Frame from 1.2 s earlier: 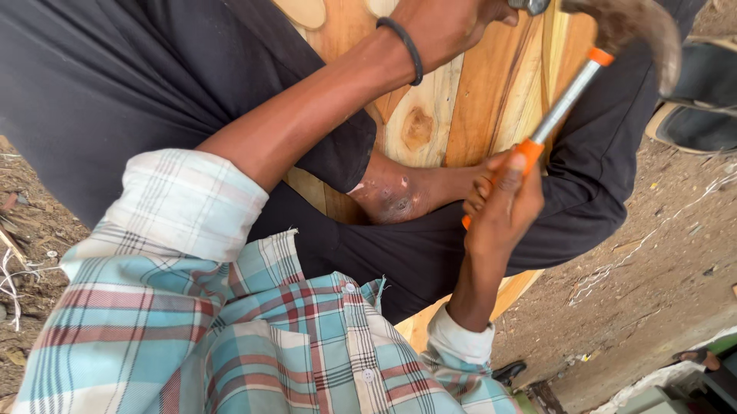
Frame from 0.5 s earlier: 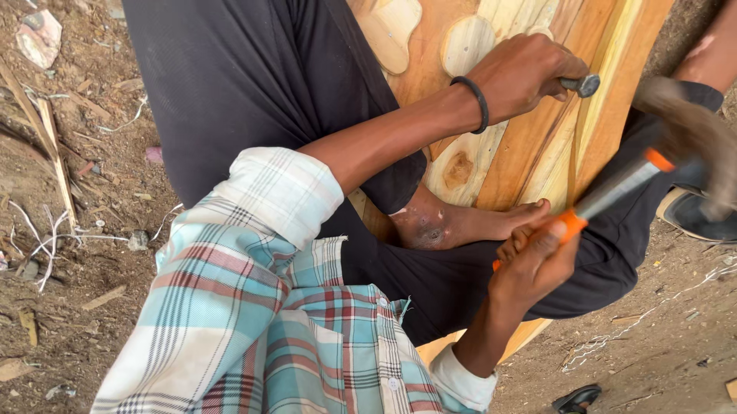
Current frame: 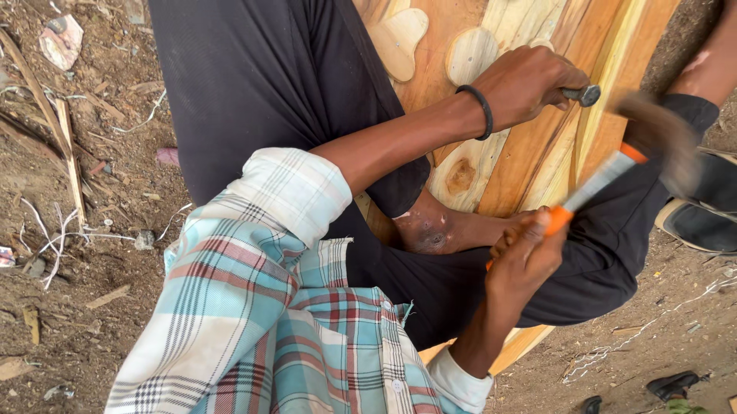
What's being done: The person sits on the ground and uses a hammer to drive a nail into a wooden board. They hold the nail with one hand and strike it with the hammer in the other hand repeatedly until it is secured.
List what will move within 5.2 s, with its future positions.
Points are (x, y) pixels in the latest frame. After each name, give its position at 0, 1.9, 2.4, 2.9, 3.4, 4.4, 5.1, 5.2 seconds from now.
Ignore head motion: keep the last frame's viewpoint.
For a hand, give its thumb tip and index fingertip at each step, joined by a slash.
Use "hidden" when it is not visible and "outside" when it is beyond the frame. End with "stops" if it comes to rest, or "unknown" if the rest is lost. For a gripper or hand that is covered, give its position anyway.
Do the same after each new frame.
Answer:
claw hammer with orange grip: (597, 184) (546, 179) (542, 181) (605, 222) (596, 207) (344, 248) (285, 200) (274, 202)
steel nail punch: (579, 94) hidden hidden hidden (721, 37) (224, 169) (162, 187) (158, 189)
right hand: (547, 222)/(528, 226) (514, 223)/(493, 223) (523, 224)/(504, 219) (574, 253)/(561, 247) (558, 238)/(543, 235) (340, 301)/(336, 302) (341, 341)/(332, 320) (309, 301)/(305, 287)

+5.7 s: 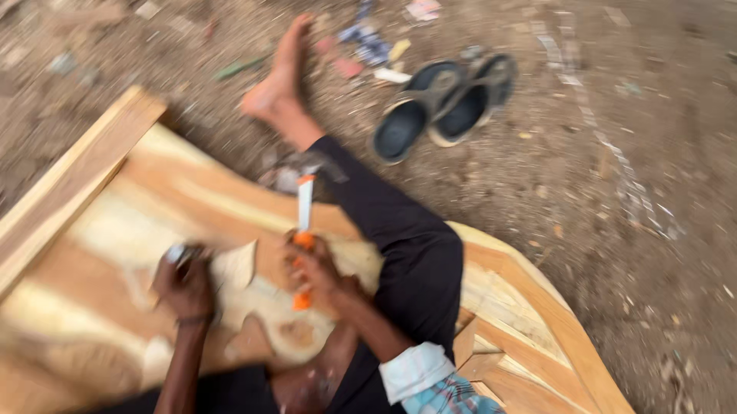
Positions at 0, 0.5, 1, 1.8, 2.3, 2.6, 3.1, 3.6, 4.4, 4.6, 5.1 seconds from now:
claw hammer with orange grip: (305, 213) (433, 181) (423, 171) (407, 170) (437, 198) (428, 165) (436, 163) (429, 161) (392, 160) (428, 163) (436, 161)
steel nail punch: (180, 258) (344, 126) (351, 117) (362, 130) (366, 129) (363, 123) (353, 115) (355, 113) (357, 123) (357, 108) (357, 105)
left hand: (203, 245)/(200, 241) (351, 134)/(351, 127) (353, 126)/(354, 123) (369, 132)/(368, 117) (367, 133)/(369, 117) (364, 130)/(364, 118) (355, 121)/(357, 118) (356, 120)/(359, 117) (359, 124)/(365, 112) (361, 120)/(352, 119) (359, 115)/(355, 116)
right hand: (288, 243)/(290, 241) (403, 198)/(401, 213) (397, 191)/(396, 207) (390, 189)/(388, 204) (415, 207)/(413, 195) (420, 186)/(408, 192) (433, 182)/(416, 194) (424, 184)/(410, 191) (395, 189)/(399, 179) (421, 191)/(409, 187) (431, 186)/(417, 184)

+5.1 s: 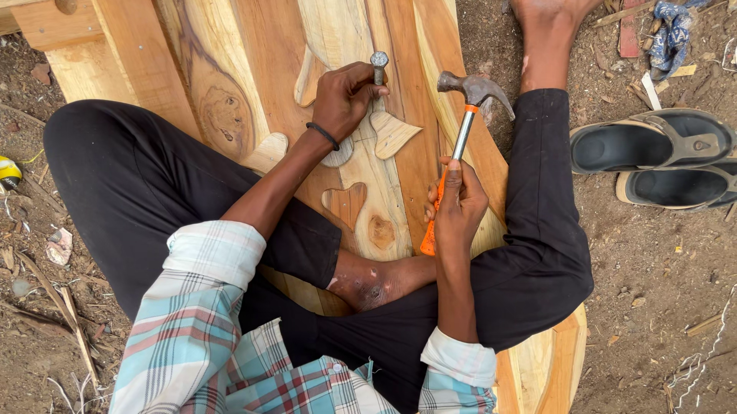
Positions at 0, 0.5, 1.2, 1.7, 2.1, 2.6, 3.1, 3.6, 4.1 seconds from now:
claw hammer with orange grip: (462, 138) (579, 164) (491, 134) (465, 129) (454, 131) (466, 139) (460, 139) (462, 134) (556, 182)
steel nail punch: (379, 69) (383, 73) (373, 72) (383, 83) (386, 89) (386, 90) (390, 87) (382, 83) (390, 84)
left hand: (380, 81)/(376, 81) (394, 83)/(383, 82) (375, 77)/(376, 73) (384, 86)/(388, 83) (383, 92)/(391, 83) (380, 94)/(394, 82) (378, 91)/(394, 77) (379, 87)/(383, 84) (381, 89)/(392, 77)
right hand: (455, 165)/(439, 162) (520, 192)/(514, 163) (477, 162)/(482, 140) (454, 157)/(451, 139) (444, 158)/(441, 143) (453, 172)/(463, 147) (443, 169)/(459, 146) (451, 163)/(459, 143) (491, 194)/(516, 163)

